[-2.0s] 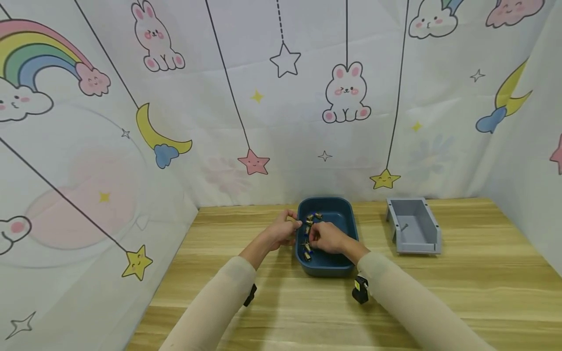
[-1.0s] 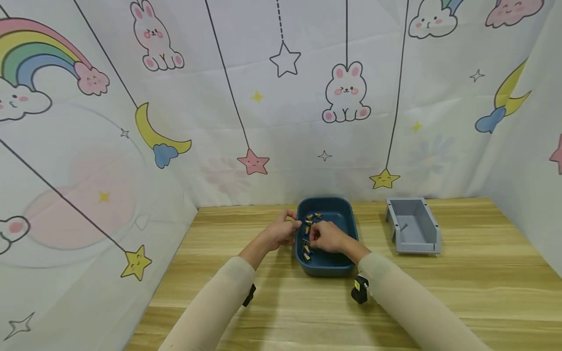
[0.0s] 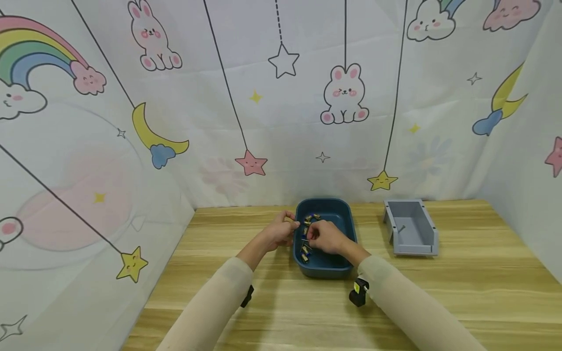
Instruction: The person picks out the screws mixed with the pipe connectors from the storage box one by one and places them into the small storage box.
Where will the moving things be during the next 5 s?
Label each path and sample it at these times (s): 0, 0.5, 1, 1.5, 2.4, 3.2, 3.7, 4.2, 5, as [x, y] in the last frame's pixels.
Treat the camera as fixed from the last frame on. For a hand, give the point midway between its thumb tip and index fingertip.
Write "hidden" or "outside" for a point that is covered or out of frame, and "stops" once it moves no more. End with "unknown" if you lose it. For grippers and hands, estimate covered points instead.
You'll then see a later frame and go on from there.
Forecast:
small metal screw: hidden hidden [306, 241] [307, 236] [309, 226] [316, 226] [321, 226] [329, 224] [342, 225]
right hand: [305, 240] [304, 240] [304, 240] [306, 238] [307, 227] [314, 226] [319, 227] [327, 225] [340, 225]

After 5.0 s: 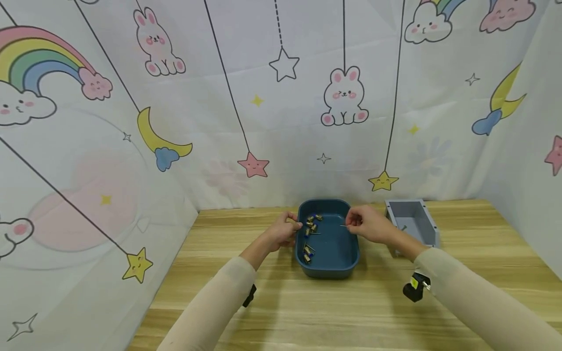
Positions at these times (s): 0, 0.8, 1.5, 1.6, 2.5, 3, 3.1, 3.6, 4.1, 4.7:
small metal screw: [343, 225] [354, 226] [365, 223] [367, 223] [382, 215] [391, 214] [392, 214] [398, 212] [401, 210] [406, 241]
right hand: [342, 226] [352, 226] [361, 224] [362, 224] [378, 215] [384, 214] [385, 214] [392, 213] [396, 212] [397, 214]

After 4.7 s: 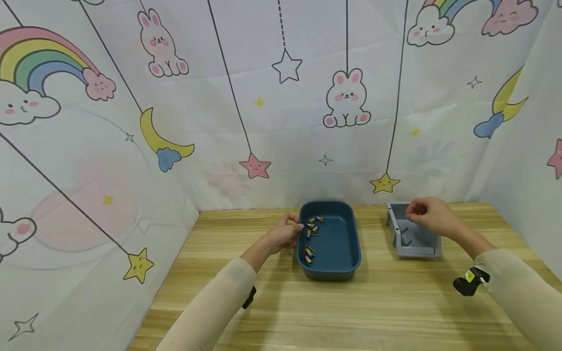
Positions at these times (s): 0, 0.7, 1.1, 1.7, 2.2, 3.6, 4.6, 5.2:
right hand: [399, 216] [391, 217] [382, 217] [369, 216] [357, 220] [332, 222] [318, 222] [313, 224]

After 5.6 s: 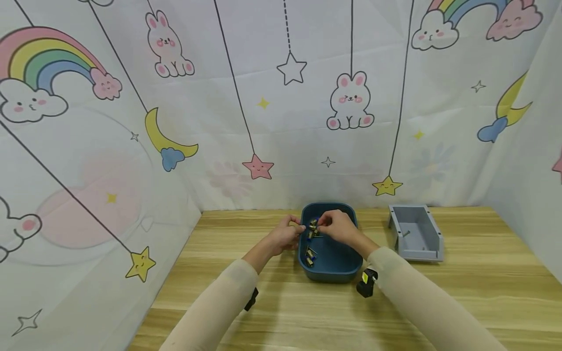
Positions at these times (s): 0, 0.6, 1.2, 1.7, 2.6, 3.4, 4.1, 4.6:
right hand: [313, 226] [312, 229] [313, 232] [312, 235] stops

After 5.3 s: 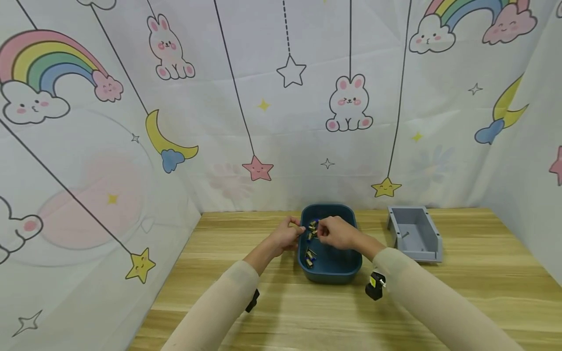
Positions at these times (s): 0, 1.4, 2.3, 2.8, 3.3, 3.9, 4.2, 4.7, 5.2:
small metal screw: [317, 237] [331, 236] [337, 234] [344, 229] [352, 228] [360, 228] [364, 227] [370, 224] [377, 224]
right hand: [314, 236] [328, 236] [334, 233] [340, 228] [349, 228] [356, 228] [359, 227] [365, 225] [373, 223]

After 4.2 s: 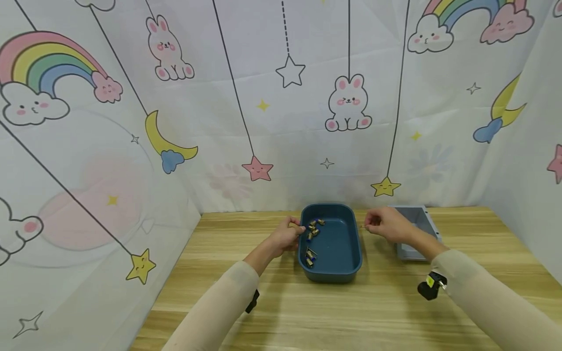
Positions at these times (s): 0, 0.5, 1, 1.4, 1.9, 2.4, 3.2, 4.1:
small metal screw: [364, 226] [370, 224] [377, 223] [384, 221] [395, 219] [402, 219] [405, 235] hidden
right hand: [359, 226] [365, 224] [372, 222] [379, 221] [388, 219] [396, 219] [399, 219] [385, 219]

